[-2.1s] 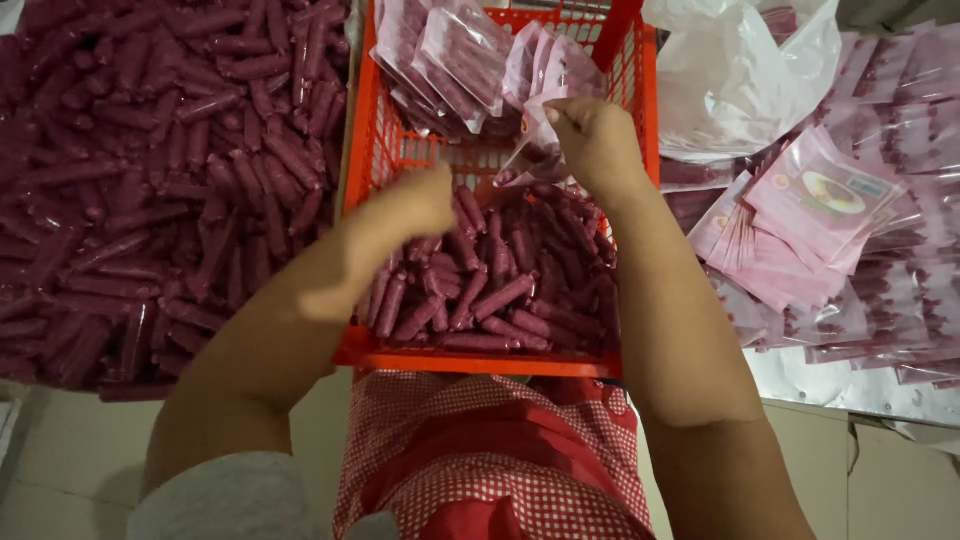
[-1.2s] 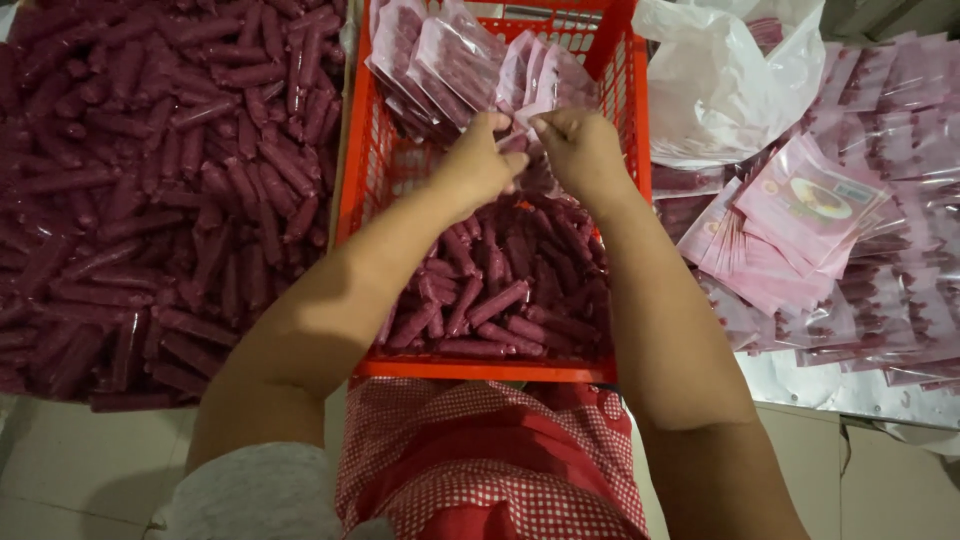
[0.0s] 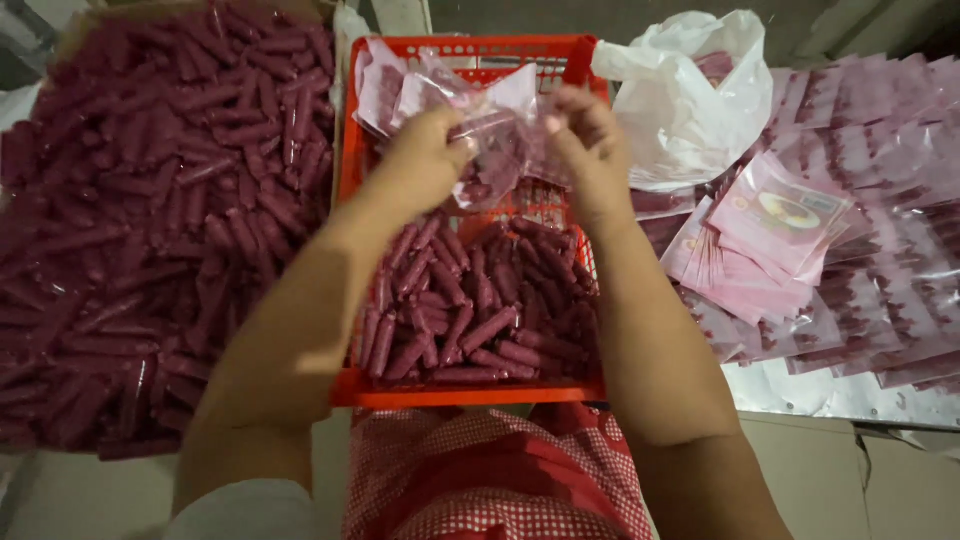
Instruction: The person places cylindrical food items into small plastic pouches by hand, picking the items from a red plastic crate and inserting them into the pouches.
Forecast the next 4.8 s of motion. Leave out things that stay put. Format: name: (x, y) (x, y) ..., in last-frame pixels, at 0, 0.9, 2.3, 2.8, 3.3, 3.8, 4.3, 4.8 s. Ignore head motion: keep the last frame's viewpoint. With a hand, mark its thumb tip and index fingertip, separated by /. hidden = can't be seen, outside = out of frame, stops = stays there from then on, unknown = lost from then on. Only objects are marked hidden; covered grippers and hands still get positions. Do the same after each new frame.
pink plastic pouch: (492, 150) (508, 136) (529, 117) (500, 130) (509, 137) (490, 152) (483, 155) (398, 176)
bunch of purple sausages: (489, 159) (500, 159) (518, 131) (494, 141) (509, 142) (493, 164) (484, 174) (394, 192)
left hand: (469, 150)/(481, 133) (473, 140)/(483, 135) (450, 132)/(461, 119) (429, 159)/(424, 104) (437, 178)/(440, 149) (441, 173)/(445, 159) (481, 130)/(466, 116) (401, 130)/(410, 146)
right hand: (547, 124)/(551, 97) (523, 154)/(506, 140) (538, 132)/(525, 85) (536, 132)/(513, 111) (522, 153)/(507, 111) (513, 132)/(489, 121) (518, 137)/(478, 120) (541, 120)/(602, 66)

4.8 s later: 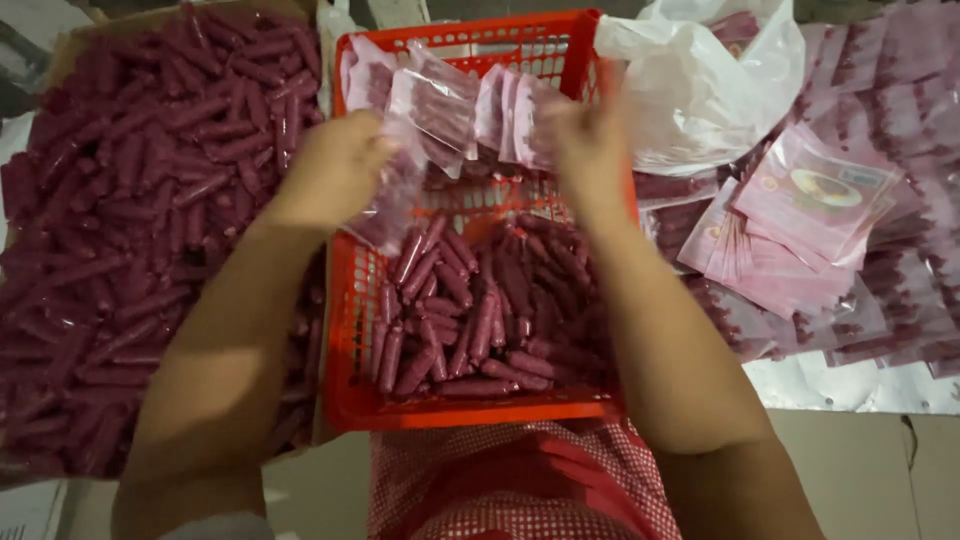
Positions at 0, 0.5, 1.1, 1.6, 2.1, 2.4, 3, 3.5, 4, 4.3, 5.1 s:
pink plastic pouch: (387, 187) (470, 95) (464, 105) stops
pink plastic pouch: (819, 187) (819, 187) (820, 181) (820, 181) (897, 131) (638, 125) (495, 169) (547, 184) (550, 184) (547, 183) (534, 202)
bunch of purple sausages: (386, 202) (474, 103) (469, 108) (469, 108) (469, 108) hidden hidden hidden hidden hidden hidden
bunch of purple sausages: hidden hidden hidden hidden hidden hidden hidden (438, 237) (446, 226) (444, 200) (487, 222)
left hand: (387, 137)/(400, 151) (449, 72)/(431, 55) (446, 165)/(455, 140) (455, 221)/(465, 198) (457, 218)/(474, 194) (533, 190)/(537, 154) (472, 160)/(479, 176) (430, 284)/(436, 209) (431, 258)/(435, 219) (446, 208)/(430, 180) (514, 224)/(512, 196)
right hand: (540, 112)/(605, 45) (605, 95)/(639, 60) (777, 219)/(778, 190) (791, 222)/(793, 203) (900, 140)/(923, 179) (626, 140)/(635, 124) (533, 146)/(540, 167) (575, 171)/(542, 141) (575, 169)/(567, 177) (567, 171)/(551, 160) (540, 170)/(524, 163)

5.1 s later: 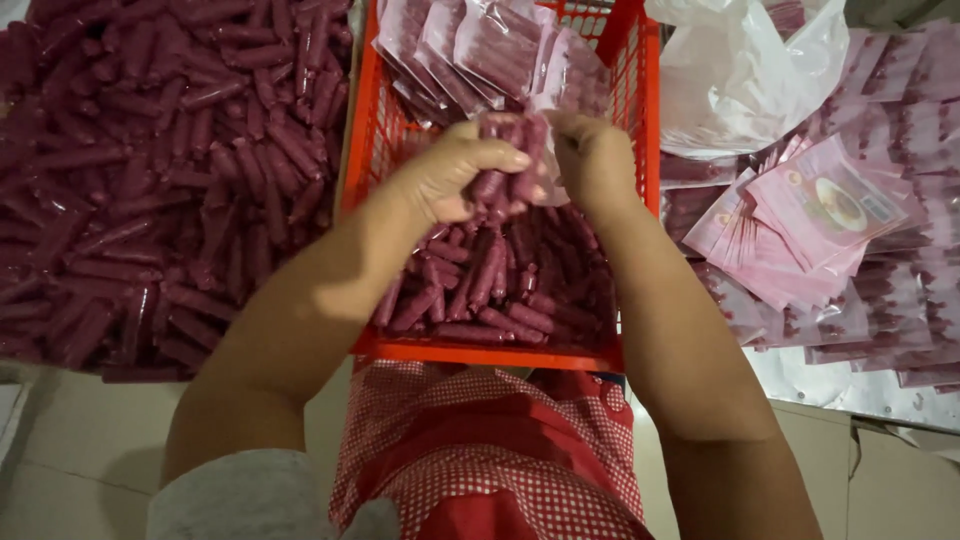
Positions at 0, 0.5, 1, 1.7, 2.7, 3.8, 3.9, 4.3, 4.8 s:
pink plastic pouch: (550, 158) (540, 160) (542, 164) (550, 164) (576, 147) (567, 146) (561, 145) (540, 129) (570, 70)
bunch of purple sausages: (507, 162) (519, 153) (543, 173) (549, 164) hidden hidden hidden hidden hidden
bunch of purple sausages: hidden hidden (481, 208) (499, 149) (561, 153) hidden hidden (536, 137) (565, 82)
left hand: (534, 167)/(536, 139) (525, 159)/(519, 124) (462, 219)/(481, 211) (500, 162)/(496, 131) (562, 178)/(567, 141) (548, 154)/(542, 156) (550, 145)/(544, 136) (513, 110)/(544, 85) (556, 19)/outside
right hand: (559, 129)/(544, 119) (541, 129)/(529, 124) (554, 122)/(550, 145) (564, 122)/(559, 128) (585, 113)/(569, 112) (575, 114)/(560, 116) (566, 117)/(547, 116) (588, 58)/(567, 30) (557, 71)/(559, 76)

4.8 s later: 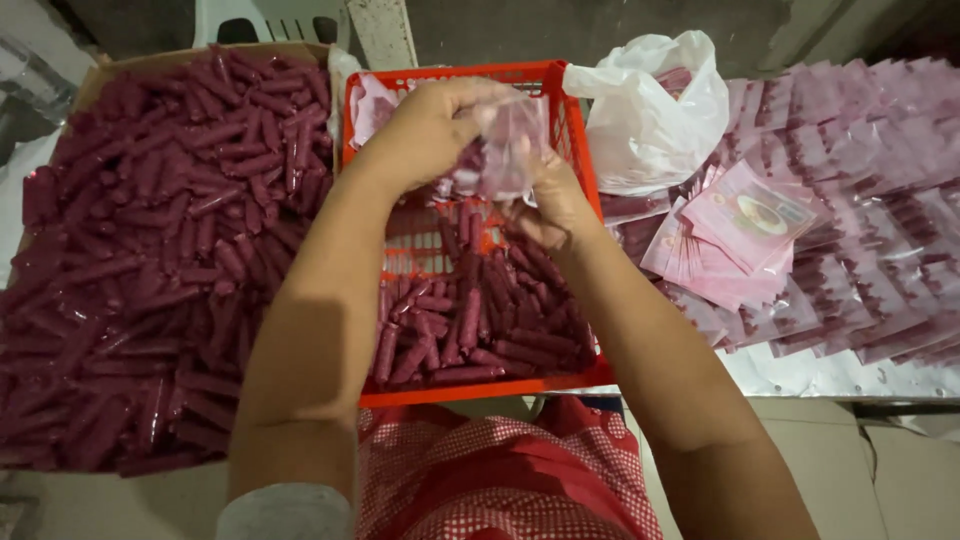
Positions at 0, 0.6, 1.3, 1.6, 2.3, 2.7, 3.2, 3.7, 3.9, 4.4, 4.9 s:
pink plastic pouch: (507, 147) (492, 171) (499, 181) (512, 162) (511, 160) (500, 177) (449, 124) (475, 125) stops
pink plastic pouch: (753, 214) (753, 214) (753, 214) (753, 214) (753, 214) (753, 214) (753, 214) (753, 214) (753, 214) (746, 218) (800, 184)
bunch of purple sausages: (506, 156) (492, 171) (496, 187) (506, 175) (504, 172) (499, 183) (448, 130) (480, 130) stops
left hand: (487, 113)/(517, 93) (453, 144)/(456, 135) (483, 177)/(479, 146) (475, 151)/(469, 141) (485, 154)/(447, 116) (493, 149)/(492, 153) (433, 76)/(444, 88) (428, 117)/(430, 83) (416, 136)/(417, 104) (447, 211)/(451, 192) (490, 206)/(498, 186)
right hand: (498, 149)/(500, 152) (516, 174)/(481, 139) (515, 164)/(491, 162) (515, 159)/(504, 151) (525, 149)/(511, 139) (534, 152)/(488, 154) (452, 259)/(461, 210) (486, 213)/(486, 190) (652, 192)/(641, 172) (724, 257)/(725, 254) (804, 198)/(796, 220)

